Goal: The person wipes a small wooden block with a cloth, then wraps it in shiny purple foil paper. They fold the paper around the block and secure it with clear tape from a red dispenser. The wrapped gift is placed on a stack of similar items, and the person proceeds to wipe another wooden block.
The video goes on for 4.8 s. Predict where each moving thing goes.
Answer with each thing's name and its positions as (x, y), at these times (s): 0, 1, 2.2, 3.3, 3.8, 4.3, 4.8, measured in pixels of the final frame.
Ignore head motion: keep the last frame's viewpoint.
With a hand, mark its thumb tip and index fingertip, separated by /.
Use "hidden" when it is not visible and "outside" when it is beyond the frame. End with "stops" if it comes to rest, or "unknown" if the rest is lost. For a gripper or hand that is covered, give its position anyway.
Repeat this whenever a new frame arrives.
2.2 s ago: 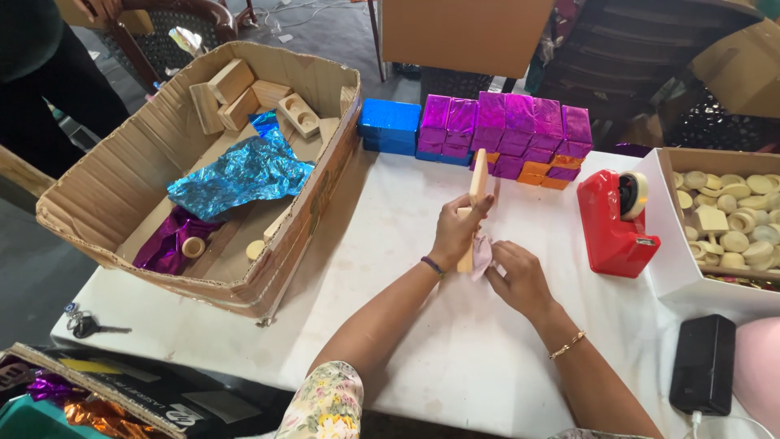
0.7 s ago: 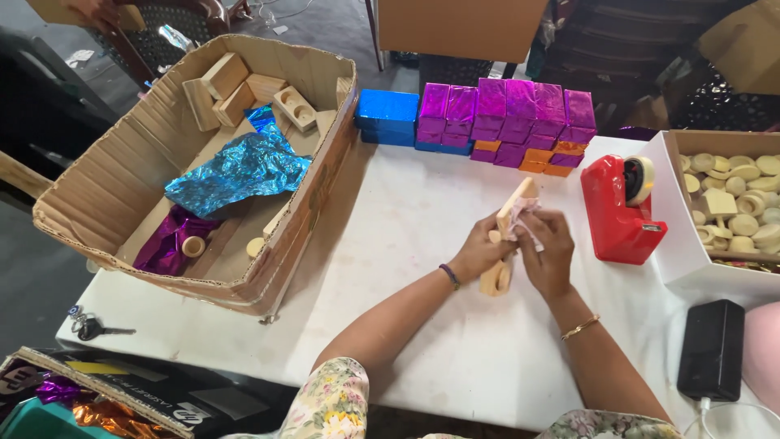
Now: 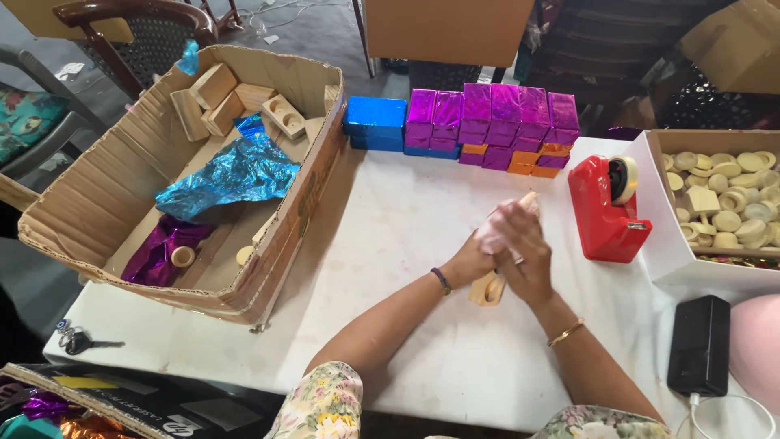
wooden block with swivel lid: (500, 259) (491, 274) (505, 286) (500, 295) (511, 280) (506, 273) (502, 283)
pale pink cloth: (496, 233) (495, 230) (525, 246) (509, 255) (534, 234) (528, 245) (519, 245)
left hand: (511, 256)/(519, 234) (511, 258)/(512, 241) (524, 282)/(530, 269) (519, 282)/(524, 270) (524, 284)/(530, 274) (519, 267)/(526, 257) (516, 269)/(520, 261)
right hand: (507, 233)/(509, 210) (497, 235)/(493, 219) (529, 238)/(529, 233) (531, 236)/(531, 244) (552, 220)/(548, 233) (531, 233)/(518, 221) (511, 236)/(526, 225)

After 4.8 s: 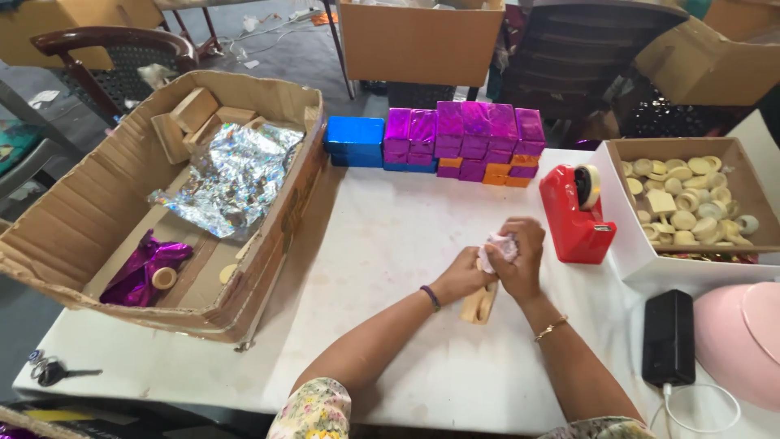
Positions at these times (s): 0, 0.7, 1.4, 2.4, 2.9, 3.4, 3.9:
wooden block with swivel lid: (484, 290) (475, 293) (469, 258) (478, 279) (482, 214) (431, 209) (419, 211)
pale pink cloth: (497, 251) (484, 249) (493, 214) (513, 212) (522, 212) (446, 247) (440, 231)
left hand: (497, 276)/(501, 268) (492, 273)/(500, 260) (486, 249)/(489, 248) (682, 151)/(708, 52) (484, 237)/(482, 239) (433, 210)/(437, 213) (428, 212)/(429, 201)
right hand: (489, 243)/(502, 232) (486, 240)/(485, 232) (498, 234)/(493, 213) (495, 228)/(499, 234) (518, 210)/(522, 194) (460, 260)/(452, 241) (452, 258)/(446, 239)

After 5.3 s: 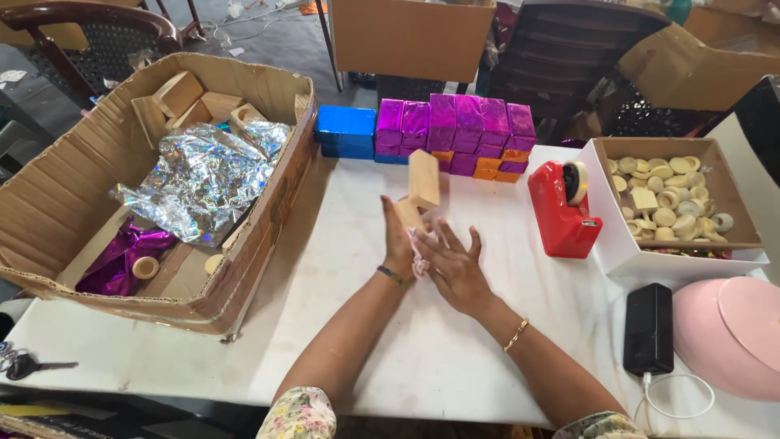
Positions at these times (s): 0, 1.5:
wooden block with swivel lid: (418, 199) (457, 222)
pale pink cloth: (419, 251) (448, 250)
left hand: (385, 199)/(428, 198) (427, 219)/(457, 218)
right hand: (429, 265)/(416, 237) (457, 255)/(442, 223)

